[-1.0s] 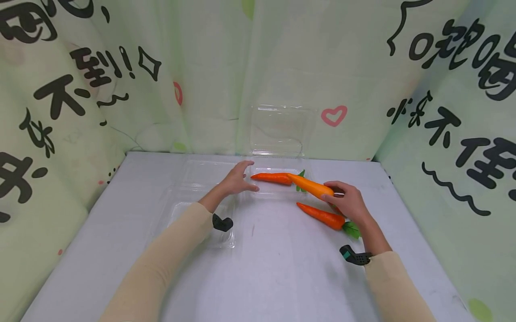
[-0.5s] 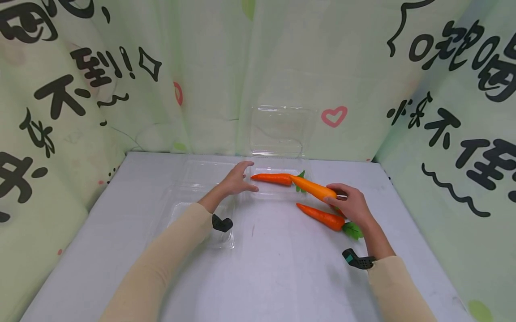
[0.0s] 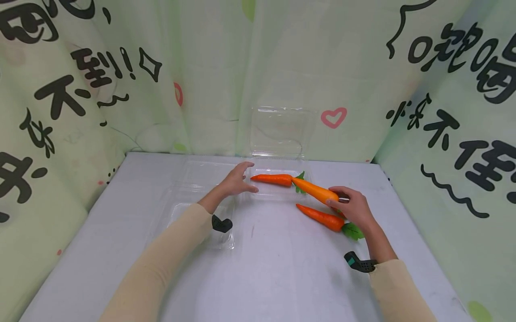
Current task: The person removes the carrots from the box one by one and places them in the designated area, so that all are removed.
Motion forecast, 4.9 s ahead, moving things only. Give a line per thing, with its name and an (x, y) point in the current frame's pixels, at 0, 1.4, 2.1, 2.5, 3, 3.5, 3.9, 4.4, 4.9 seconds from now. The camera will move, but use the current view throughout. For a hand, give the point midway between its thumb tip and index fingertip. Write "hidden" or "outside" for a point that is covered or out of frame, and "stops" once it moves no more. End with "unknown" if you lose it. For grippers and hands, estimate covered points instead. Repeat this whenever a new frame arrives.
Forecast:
yellow-orange toy carrot: (318, 191) (325, 197) (328, 204) (329, 206) stops
right hand: (333, 194) (340, 199) (343, 203) (344, 205) (345, 206) (346, 206) (347, 206) (348, 207) (347, 201)

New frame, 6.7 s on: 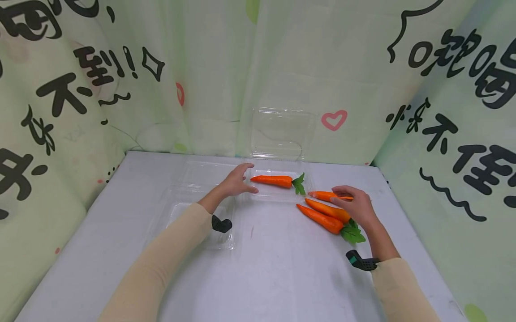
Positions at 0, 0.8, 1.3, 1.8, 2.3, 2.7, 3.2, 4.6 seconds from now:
right hand: (338, 193) (333, 190) (332, 189) (330, 189) (325, 187) (323, 188) (317, 188) (311, 185)

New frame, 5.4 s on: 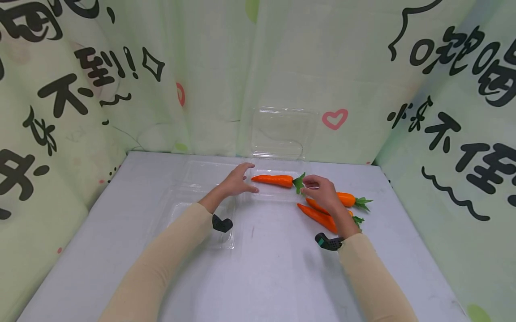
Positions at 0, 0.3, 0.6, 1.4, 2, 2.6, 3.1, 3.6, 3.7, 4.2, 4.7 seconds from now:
right hand: (307, 184) (306, 183) (304, 183) (301, 181) (297, 181) (296, 180) stops

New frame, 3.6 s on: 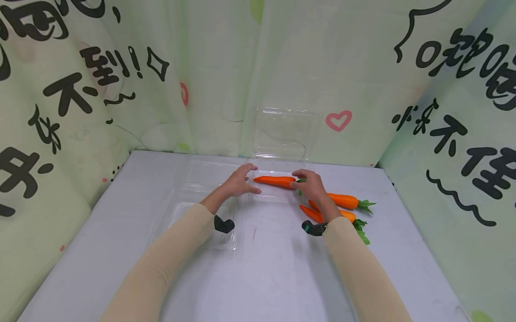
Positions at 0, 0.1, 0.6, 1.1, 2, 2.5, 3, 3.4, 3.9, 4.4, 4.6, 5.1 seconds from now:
red-orange toy carrot with green leaves: (278, 182) (278, 182) (278, 181) (278, 181) (278, 182) (278, 181) (278, 179) (279, 179) (280, 178) (284, 177) (286, 178) (290, 179)
right hand: (297, 179) (297, 179) (296, 181) (295, 180) (293, 181) (293, 181) (295, 179) (296, 179) (296, 177) (300, 177) (301, 178) (308, 180)

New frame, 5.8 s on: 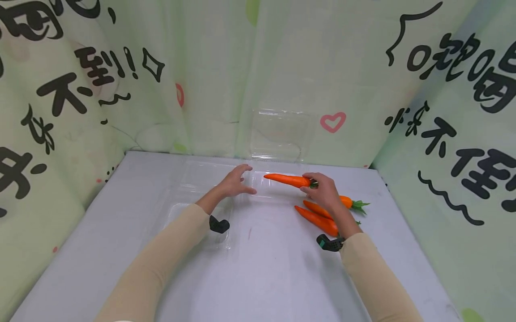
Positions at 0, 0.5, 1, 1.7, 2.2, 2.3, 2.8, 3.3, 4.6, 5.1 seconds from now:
red-orange toy carrot with green leaves: (290, 181) (298, 183) (304, 185) (309, 185) (314, 189) (315, 189) (321, 193) (324, 193) (333, 197) (339, 200)
right hand: (307, 181) (316, 185) (321, 186) (326, 188) (332, 191) (333, 192) (339, 195) (342, 196) (350, 201) (356, 204)

